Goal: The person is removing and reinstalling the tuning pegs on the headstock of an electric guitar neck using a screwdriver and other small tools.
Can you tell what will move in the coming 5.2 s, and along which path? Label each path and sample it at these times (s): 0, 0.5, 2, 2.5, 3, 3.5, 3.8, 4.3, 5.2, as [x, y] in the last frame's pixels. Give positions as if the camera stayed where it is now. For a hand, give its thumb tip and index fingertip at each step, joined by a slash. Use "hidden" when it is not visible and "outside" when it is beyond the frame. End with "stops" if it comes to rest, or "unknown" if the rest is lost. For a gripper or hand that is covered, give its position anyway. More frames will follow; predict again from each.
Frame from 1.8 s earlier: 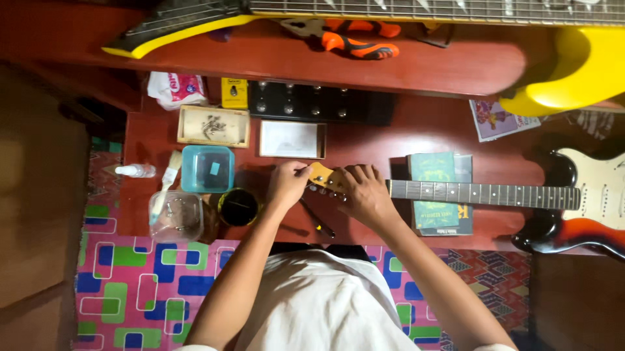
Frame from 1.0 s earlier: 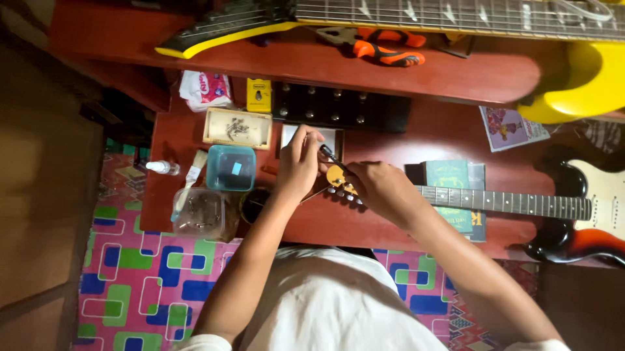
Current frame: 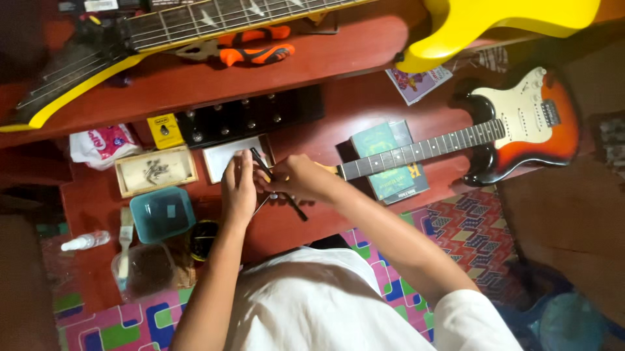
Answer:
black T-handle socket wrench: [276, 182] [270, 168] [262, 170] [271, 181] [266, 192] [262, 202] [270, 167] [269, 181] [260, 159]
left hand: [248, 151]/[261, 158] [268, 189]/[263, 187] [256, 183]/[257, 201] [244, 181]/[241, 171] [250, 126]/[250, 109] [273, 128]/[277, 114] [263, 184]/[260, 194] [235, 179]/[241, 169] [258, 164]/[252, 172]
right hand: [265, 195]/[272, 194] [258, 171]/[266, 131] [253, 186]/[263, 180] [269, 162]/[292, 168] [288, 220]/[283, 211] [268, 200]/[263, 188] [262, 185]/[266, 184] [274, 164]/[285, 161] [256, 179]/[266, 182]

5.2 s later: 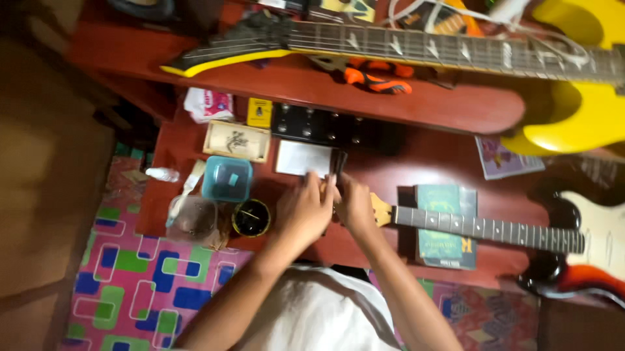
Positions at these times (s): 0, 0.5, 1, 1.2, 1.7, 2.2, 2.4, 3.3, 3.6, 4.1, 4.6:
black T-handle socket wrench: [338, 170] [347, 181] [345, 201] [333, 206] [305, 218] [321, 197] [338, 190] [321, 213] [274, 219] [295, 220] [329, 189]
left hand: [337, 174]/[326, 178] [326, 198]/[327, 215] [355, 146]/[357, 156] [379, 154]/[377, 167] [294, 171]/[299, 159] [294, 171]/[296, 164] [304, 169]/[306, 158] [360, 142]/[364, 134] [288, 155]/[295, 146] [279, 166]/[281, 162] [308, 151]/[317, 166]
right hand: [325, 185]/[331, 192] [342, 180]/[355, 165] [346, 229]/[352, 205] [328, 234]/[349, 211] [320, 241]/[321, 210] [343, 217]/[338, 205] [356, 197]/[347, 192] [329, 236]/[350, 205] [333, 208]/[333, 196] [324, 208]/[331, 200] [344, 205]/[336, 196]

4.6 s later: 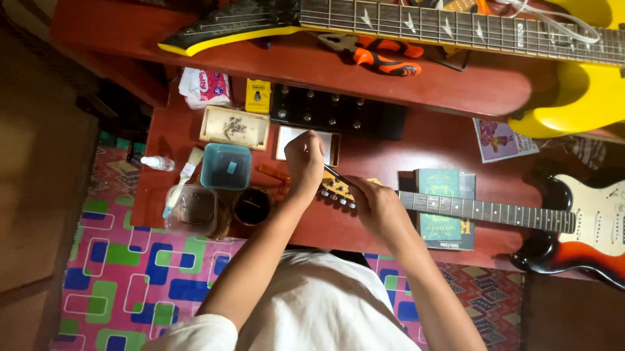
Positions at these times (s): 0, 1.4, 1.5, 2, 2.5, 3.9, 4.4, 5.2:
left hand: [312, 135]/[321, 151] [332, 205]/[334, 203] [346, 207]/[343, 208] [368, 195]/[363, 200] [347, 153]/[329, 175] [351, 185]/[359, 182] [314, 136]/[315, 170] [313, 151]/[315, 185]
right hand: [350, 189]/[342, 180] [338, 145]/[332, 129] [318, 138]/[316, 136] [354, 186]/[350, 180] [359, 195]/[355, 203] [349, 193]/[357, 176] [350, 191]/[345, 182] [349, 179]/[351, 181]

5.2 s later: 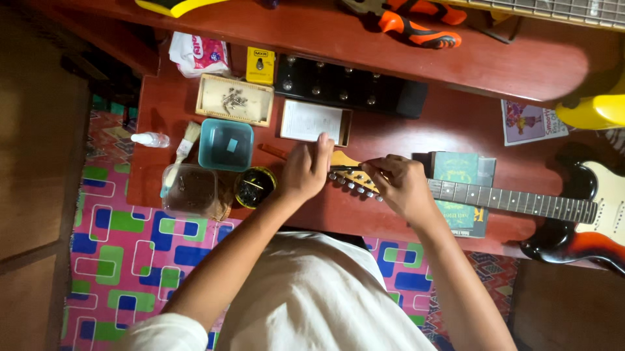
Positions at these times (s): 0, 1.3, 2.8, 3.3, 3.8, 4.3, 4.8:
black T-handle socket wrench: [344, 169] [349, 143] [355, 156] [354, 165] [351, 169] [354, 163] [278, 153]
left hand: [327, 136]/[326, 172] [352, 144]/[338, 142] [344, 192]/[334, 195] [386, 110]/[375, 126] [363, 122]/[356, 144] [333, 176]/[343, 192] [221, 188]/[249, 197]
right hand: [364, 167]/[366, 168] [350, 162]/[346, 158] [333, 177]/[340, 154] [352, 177]/[360, 168] [361, 174]/[360, 186] [355, 126]/[365, 132] [333, 178]/[340, 171]

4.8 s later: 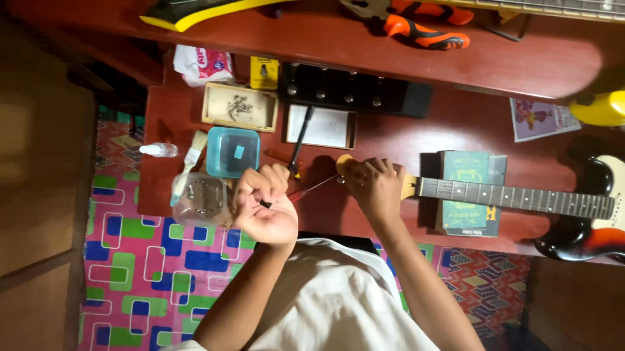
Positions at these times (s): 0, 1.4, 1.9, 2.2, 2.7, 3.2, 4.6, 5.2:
black T-handle socket wrench: [295, 159] [321, 166] [325, 163] [345, 160] [345, 163] [338, 167] [357, 165] [346, 172]
left hand: [240, 196]/[267, 203] [254, 170]/[279, 190] [256, 163]/[280, 182] [277, 157]/[298, 177] [280, 156]/[297, 175] [272, 159]/[292, 178] [309, 147]/[315, 162] [309, 149]/[312, 165]
right hand: [346, 180]/[353, 173] [347, 181]/[351, 166] [346, 183]/[348, 173] [342, 188]/[348, 163] [349, 177]/[350, 174] [340, 185]/[349, 160] [352, 173]/[362, 147] [351, 173]/[363, 175]

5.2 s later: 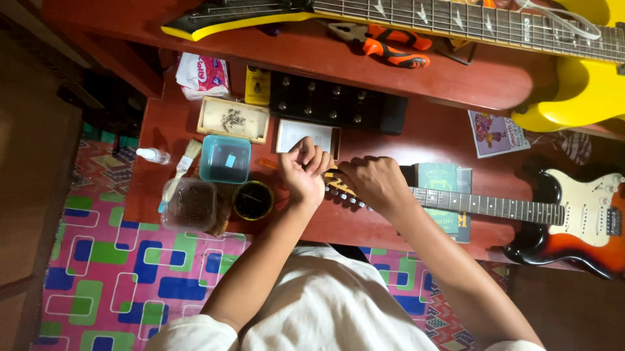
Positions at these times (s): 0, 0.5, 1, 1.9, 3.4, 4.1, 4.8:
black T-handle socket wrench: [333, 172] [333, 179] [331, 161] [347, 176] [341, 158] [341, 174] [292, 206]
left hand: [300, 149]/[303, 164] [303, 156]/[306, 176] [312, 155]/[307, 154] [326, 185]/[331, 178] [343, 195]/[330, 184] [315, 132]/[322, 132] [264, 152]/[278, 151]
right hand: [337, 174]/[348, 176] [339, 179]/[349, 185] [327, 169]/[344, 178] [336, 129]/[331, 141] [332, 165]/[347, 129] [361, 193]/[368, 194] [338, 188]/[341, 181]

